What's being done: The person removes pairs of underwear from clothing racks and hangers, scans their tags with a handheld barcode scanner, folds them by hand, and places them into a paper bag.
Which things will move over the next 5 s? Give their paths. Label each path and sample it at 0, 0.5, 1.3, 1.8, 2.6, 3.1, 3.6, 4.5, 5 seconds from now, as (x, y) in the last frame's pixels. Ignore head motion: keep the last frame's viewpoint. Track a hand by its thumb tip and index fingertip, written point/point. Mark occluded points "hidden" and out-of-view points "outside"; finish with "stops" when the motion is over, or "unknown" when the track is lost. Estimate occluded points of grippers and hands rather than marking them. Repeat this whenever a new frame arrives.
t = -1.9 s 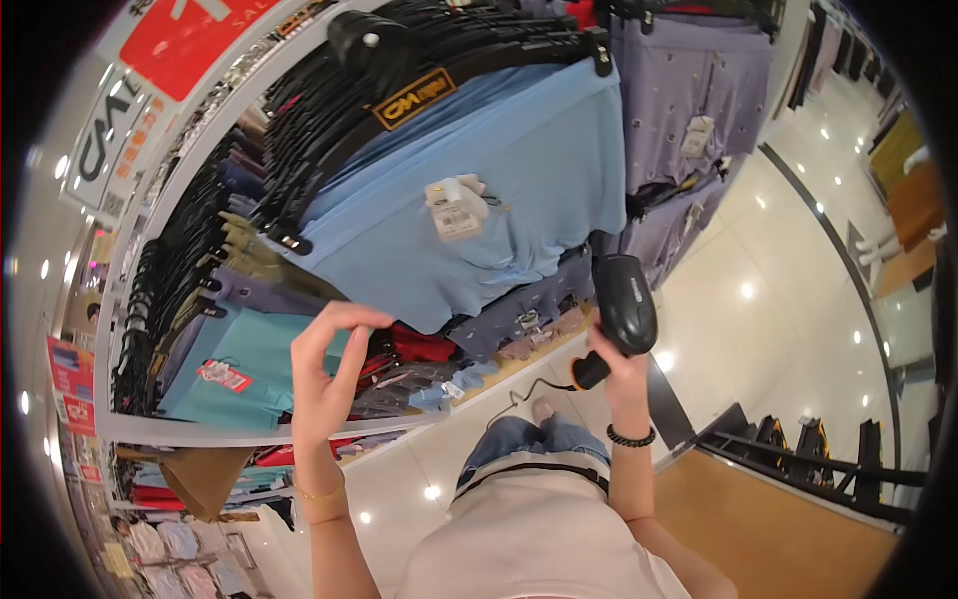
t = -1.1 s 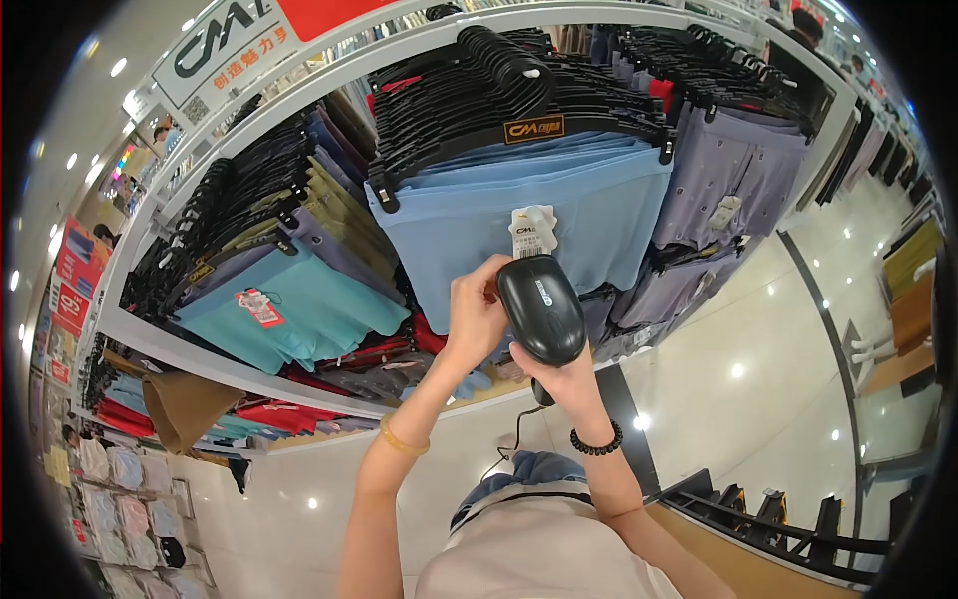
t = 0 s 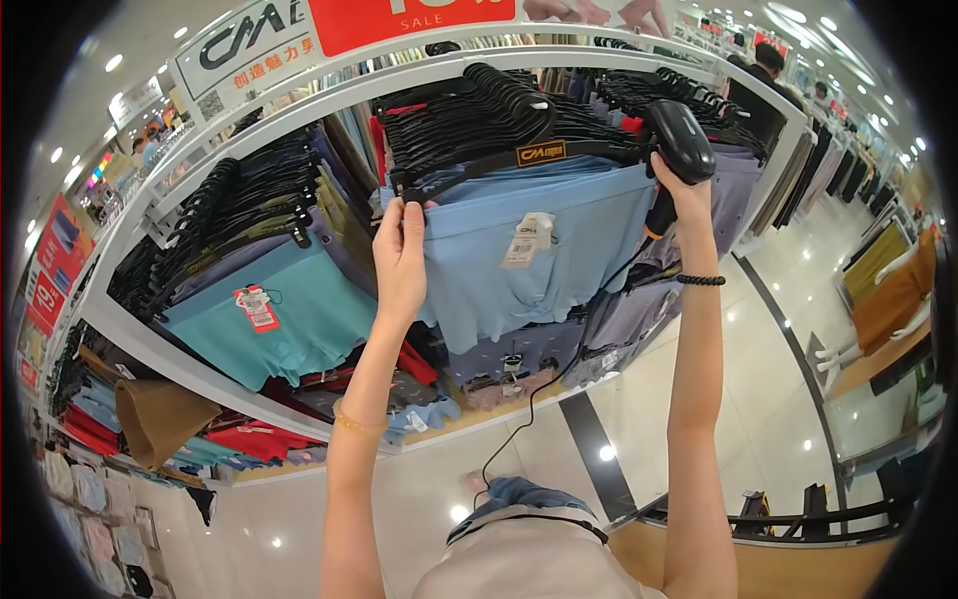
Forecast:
black handheld barcode scanner: (678, 148) (682, 142) (396, 181) (407, 241) (529, 497) (564, 481) (579, 501) (559, 541) (578, 488)
light blue boxer briefs: (527, 255) (525, 263) (449, 321) (452, 365) (494, 428) (500, 492) (532, 536) (509, 513) (532, 505)
left hand: (414, 202)/(428, 206) (395, 189)/(434, 205) (435, 222)/(442, 239) (432, 277)/(438, 274) (498, 428)/(509, 412) (482, 498)/(498, 487) (503, 527)/(528, 508) (512, 526)/(506, 518) (535, 528)/(530, 514)
right hand: (649, 157)/(657, 148) (654, 163)/(659, 152) (435, 223)/(420, 184) (443, 268)/(430, 223) (501, 533)/(510, 500) (534, 501)/(552, 470) (549, 534)/(553, 511) (563, 566)/(563, 552) (562, 518)/(565, 493)

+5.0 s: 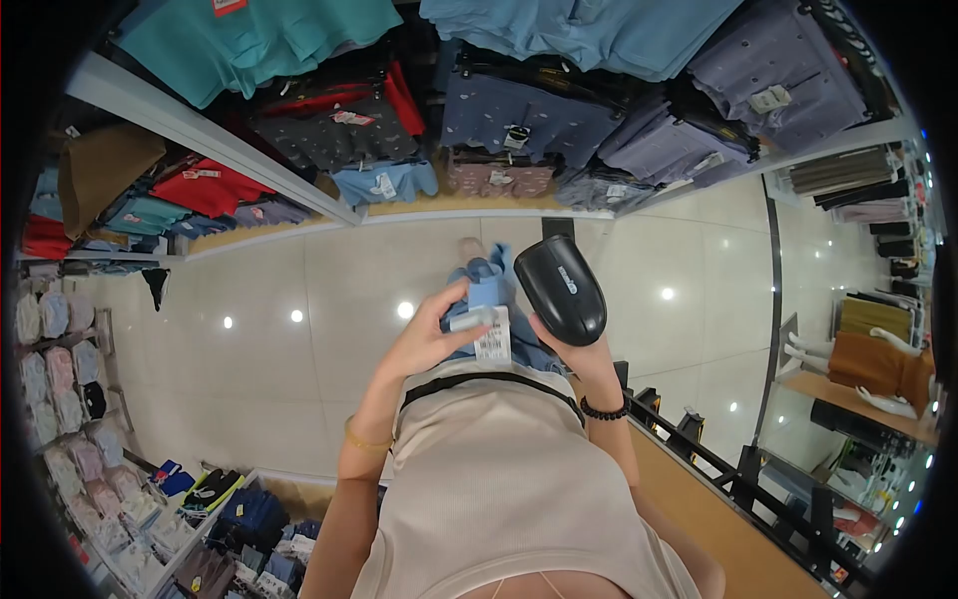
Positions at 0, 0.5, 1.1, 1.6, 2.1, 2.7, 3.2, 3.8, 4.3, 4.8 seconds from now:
black handheld barcode scanner: (561, 291) (595, 209) (456, 330) (439, 313) (331, 377) (352, 400) (384, 390) (400, 383) (398, 387) (391, 387)
light blue boxer briefs: (488, 299) (530, 223) (497, 131) (506, 123) (460, 223) (491, 226) (525, 227) (542, 238) (523, 224) (585, 201)
left hand: (489, 324)/(488, 302) (509, 217)/(489, 211) (476, 90)/(483, 86) (501, 129)/(491, 123) (459, 217)/(451, 204) (484, 237)/(491, 198) (528, 236)/(518, 200) (536, 252)/(521, 233) (380, 157)/(404, 151) (441, 169)/(452, 194)
right hand: (528, 323)/(541, 291) (574, 246)/(576, 213) (513, 352)/(456, 307) (580, 199)/(553, 176) (488, 243)/(487, 216) (507, 236)/(501, 207) (532, 251)/(558, 228) (575, 276)/(573, 237) (625, 267)/(629, 262) (722, 194)/(704, 206)

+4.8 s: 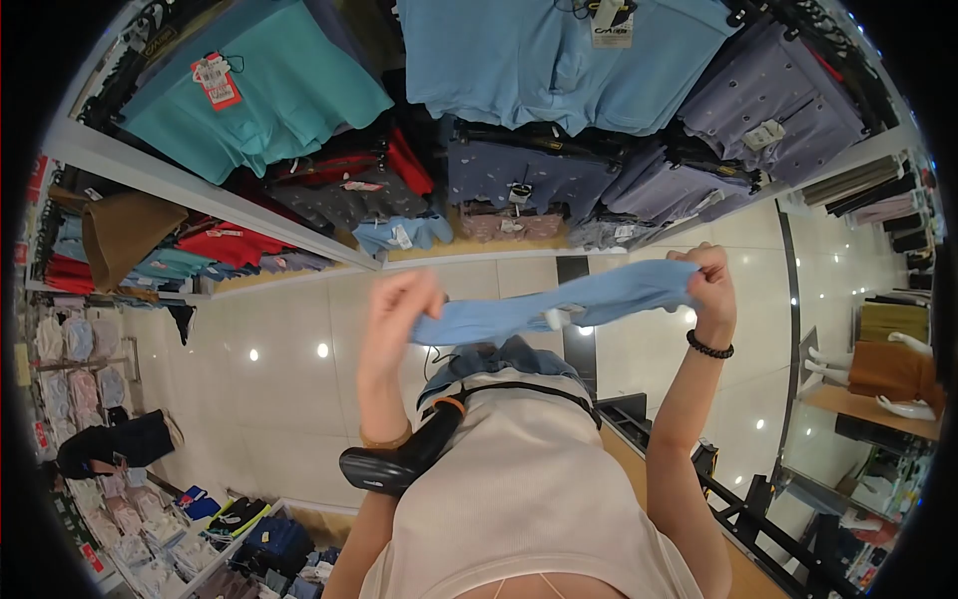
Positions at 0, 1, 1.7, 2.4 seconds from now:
black handheld barcode scanner: (398, 461) (413, 456) (423, 452) (416, 458)
light blue boxer briefs: (557, 302) (503, 308) (507, 301) (615, 318)
left hand: (430, 282)/(442, 300) (555, 298)/(574, 273) (502, 285)/(529, 260) (531, 326)/(546, 307)
right hand: (693, 278)/(679, 285) (566, 312)/(579, 255) (599, 298)/(603, 293) (665, 290)/(639, 270)

